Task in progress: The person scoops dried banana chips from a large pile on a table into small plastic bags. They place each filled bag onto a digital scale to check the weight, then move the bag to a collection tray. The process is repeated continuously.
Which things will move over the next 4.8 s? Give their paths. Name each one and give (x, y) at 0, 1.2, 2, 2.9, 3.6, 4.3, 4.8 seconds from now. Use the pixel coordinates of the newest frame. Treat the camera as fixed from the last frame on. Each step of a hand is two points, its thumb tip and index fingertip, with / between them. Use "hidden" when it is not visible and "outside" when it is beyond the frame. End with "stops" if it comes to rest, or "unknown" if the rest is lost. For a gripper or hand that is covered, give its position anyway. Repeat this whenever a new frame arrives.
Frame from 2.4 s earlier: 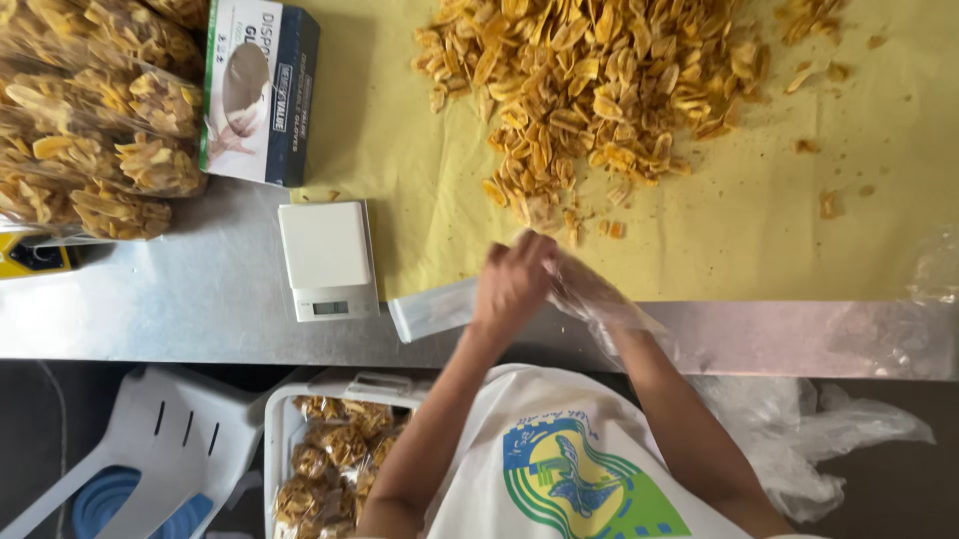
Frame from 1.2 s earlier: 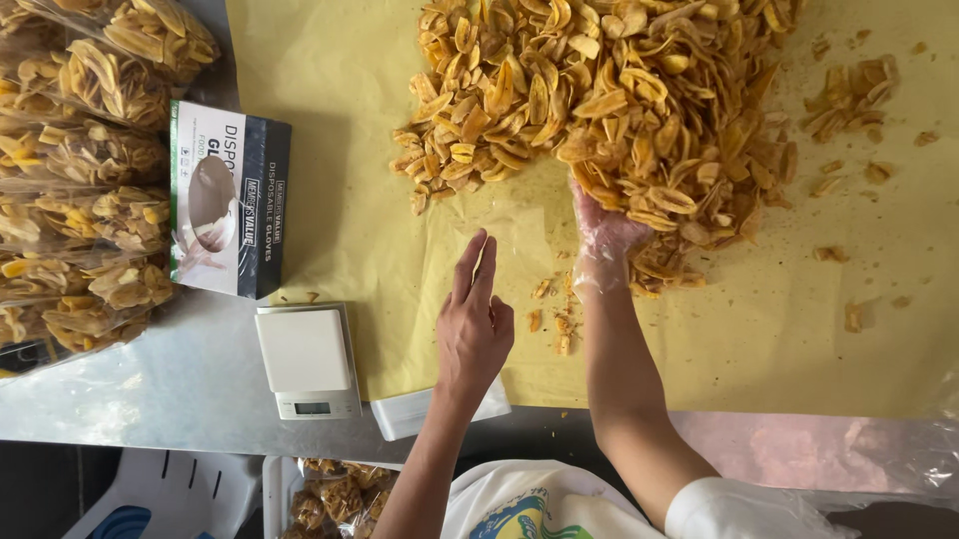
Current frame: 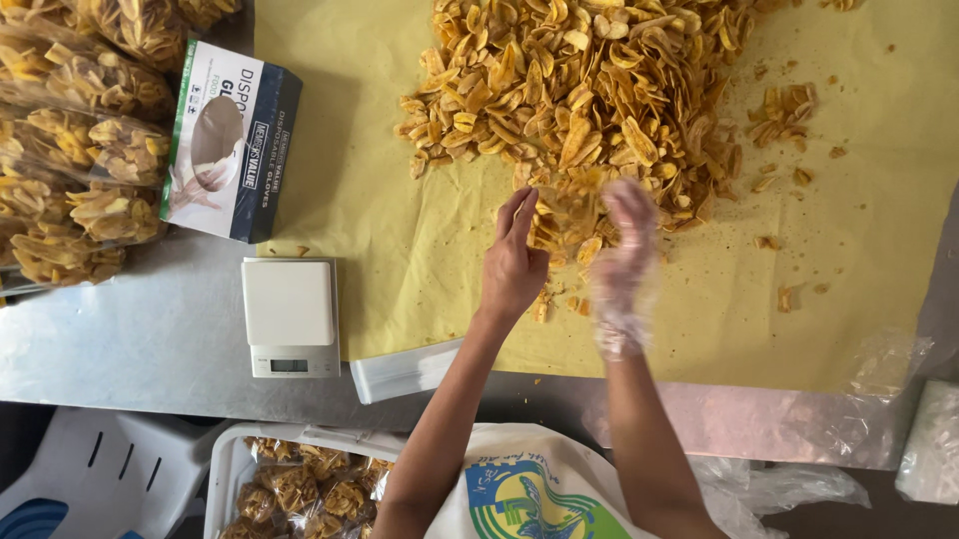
small clear plastic bag of banana chips: (551, 225) (567, 230) (518, 307) (374, 338) stops
left hand: (532, 250)/(536, 180) (573, 245)/(578, 191) (498, 348)/(507, 306) (337, 385)/(336, 340) (327, 399)/(319, 372) (323, 490)/(313, 471) (335, 440)/(336, 425)
right hand: (604, 249)/(615, 195) (701, 150)/(660, 142) (711, 278)/(721, 258) (617, 205)/(644, 183) (621, 216)/(621, 206) (618, 270)/(616, 263) (541, 285)/(532, 266)

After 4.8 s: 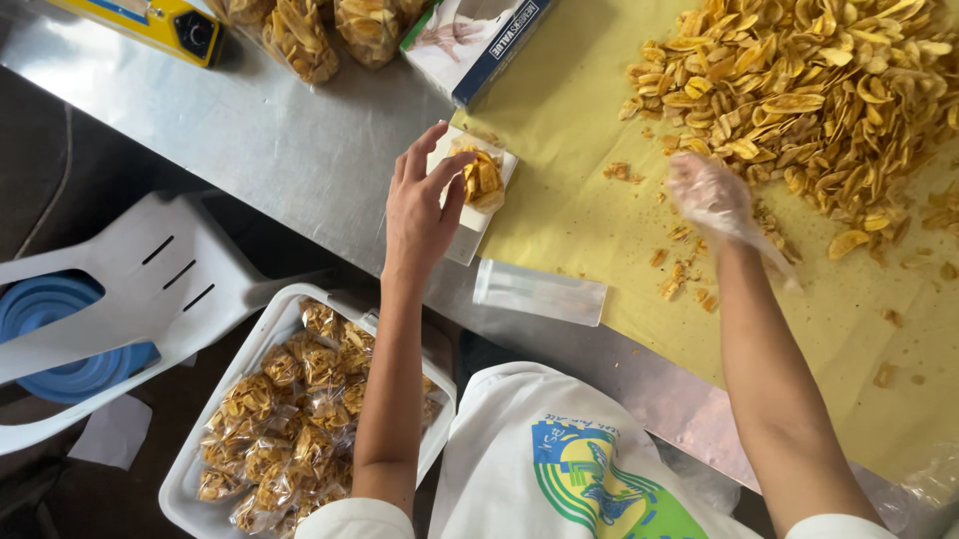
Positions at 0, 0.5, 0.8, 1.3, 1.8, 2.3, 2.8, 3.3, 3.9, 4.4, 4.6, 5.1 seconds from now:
small clear plastic bag of banana chips: (479, 177) (479, 177) (479, 177) (479, 177) (434, 114) (367, 74) stops
left hand: (458, 177)/(471, 158) (408, 223)/(412, 198) (393, 232)/(394, 210) (450, 198)/(457, 173) (392, 93)/(407, 61) (581, 307)/(589, 282) (587, 323)/(591, 308) (589, 324)/(587, 313) (601, 307)/(611, 286) (598, 299)/(604, 288) (593, 297)/(598, 287) (584, 319)/(587, 314)
right hand: (663, 183)/(663, 161) (597, 166)/(603, 158) (624, 192)/(630, 173) (570, 158)/(567, 146) (632, 210)/(633, 196) (699, 305)/(706, 287) (700, 351)/(710, 337) (697, 353)/(705, 340) (694, 362)/(703, 348) (675, 359)/(683, 346) (668, 355)/(676, 343) (644, 334)/(650, 323)

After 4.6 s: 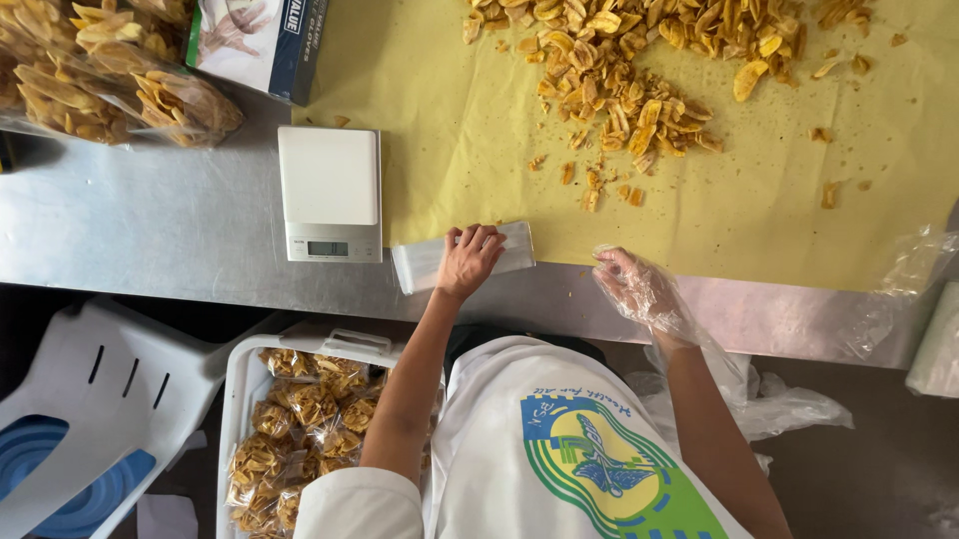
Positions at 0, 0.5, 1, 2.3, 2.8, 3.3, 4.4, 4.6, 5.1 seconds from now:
small clear plastic bag of banana chips: hidden (494, 251) (537, 242) (755, 183) (722, 195) (659, 172) outside outside outside
left hand: (507, 244)/(507, 233) (508, 269)/(509, 263) (531, 235)/(525, 234) (686, 252)/(704, 227) (691, 264)/(717, 254) (648, 153)/(659, 155) outside outside (650, 1)/outside
right hand: (596, 272)/(602, 255) (564, 262)/(567, 249) (539, 218)/(537, 224) (815, 143)/(780, 132) (714, 156)/(715, 138) (798, 193)/(775, 171) outside outside outside

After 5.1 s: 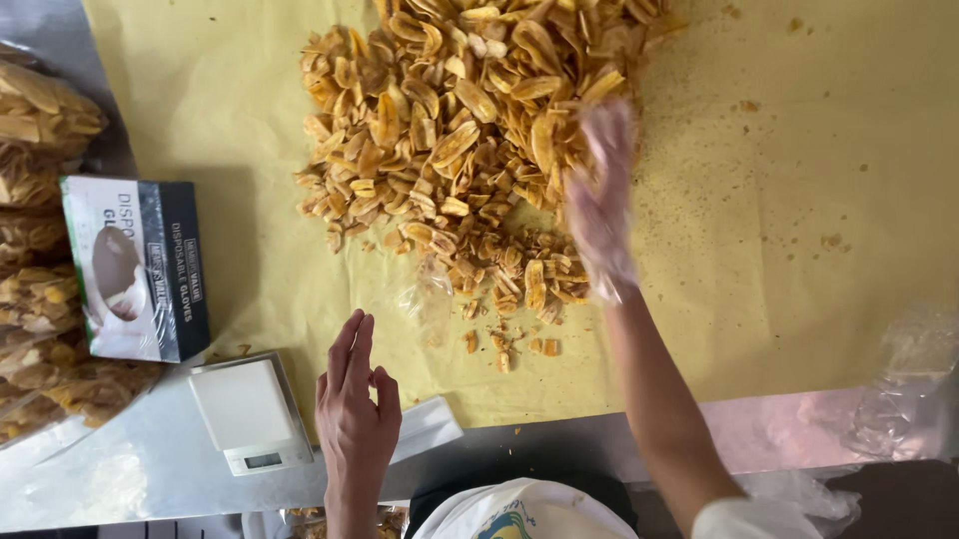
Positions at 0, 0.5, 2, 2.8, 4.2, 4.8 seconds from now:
small clear plastic bag of banana chips: (411, 296) (346, 325) (259, 379) (134, 387) (364, 371) (341, 362)
left hand: (372, 375)/(363, 318) (317, 409)/(305, 355) (233, 466)/(205, 409) (125, 476)/(89, 426) (370, 404)/(335, 344) (331, 404)/(321, 343)
right hand: (591, 175)/(613, 120) (545, 253)/(537, 215) (390, 386)/(370, 362) (308, 245)/(209, 228) (433, 394)/(440, 319) (586, 348)/(539, 358)

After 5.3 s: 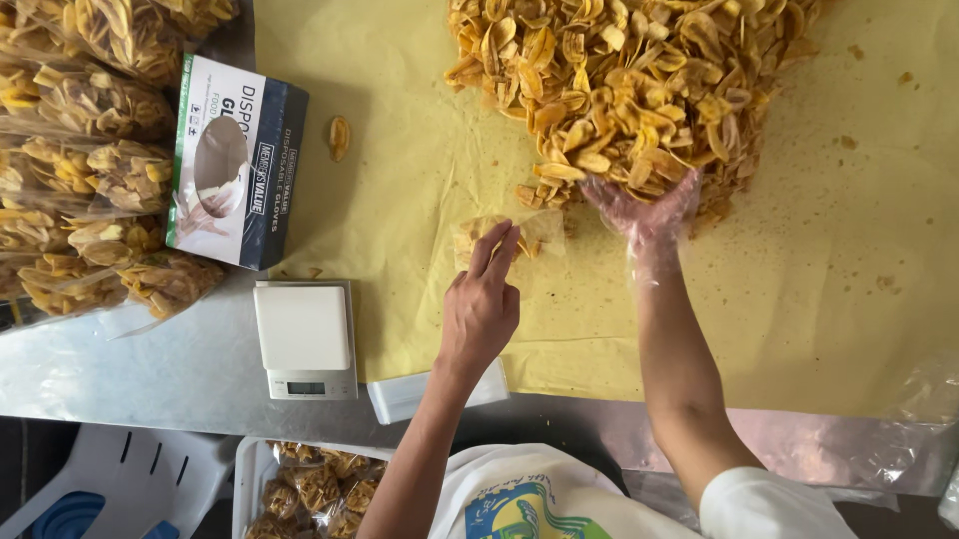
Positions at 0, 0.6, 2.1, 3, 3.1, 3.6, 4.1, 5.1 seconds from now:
small clear plastic bag of banana chips: (506, 240) (503, 245) (487, 295) (443, 325) (388, 343) (280, 364) stops
left hand: (497, 289)/(512, 231) (506, 290)/(506, 228) (470, 352)/(478, 298) (383, 417)/(388, 357) (332, 430)/(328, 372) (218, 451)/(199, 399) (220, 444)/(196, 409) outside/(162, 532)
right hand: (698, 143)/(607, 126) (703, 231)/(648, 190) (608, 233)/(631, 218) (660, 306)/(668, 296) (676, 291)/(680, 292) (649, 218)/(646, 223) (561, 221)/(567, 205) (529, 305)/(534, 301)

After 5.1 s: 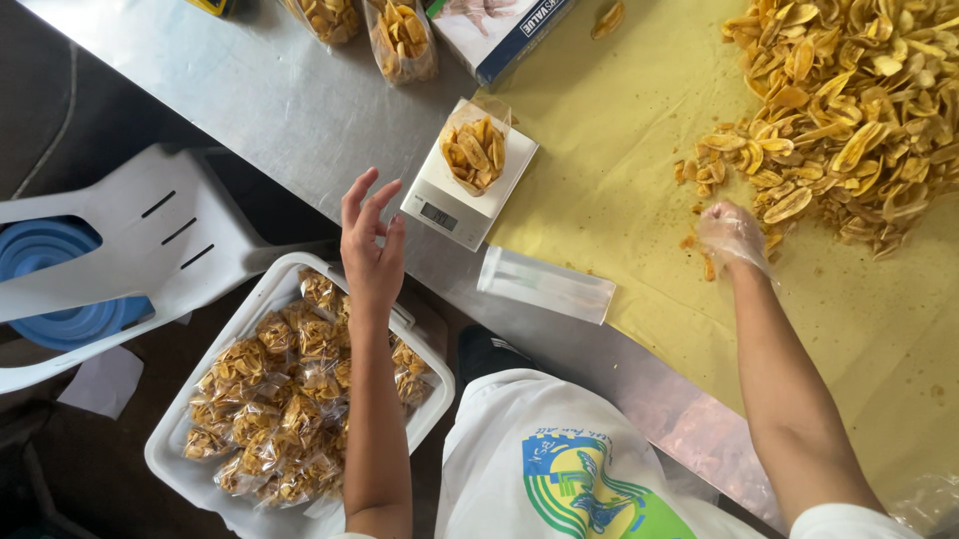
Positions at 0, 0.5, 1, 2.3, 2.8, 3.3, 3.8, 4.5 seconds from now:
left hand: (397, 218)/(396, 182) (413, 195)/(419, 164) (410, 176)/(414, 144) (310, 23)/outside (564, 315)/(580, 292) (577, 323)/(580, 308) (588, 305)/(603, 298) (605, 302)/(615, 300)
right hand: (705, 217)/(705, 220) (541, 133)/(533, 116) (588, 123)/(586, 142) (630, 309)/(633, 299) (652, 328)/(658, 318) (658, 347)/(664, 337) (657, 355)/(663, 344) (649, 357)/(658, 344)

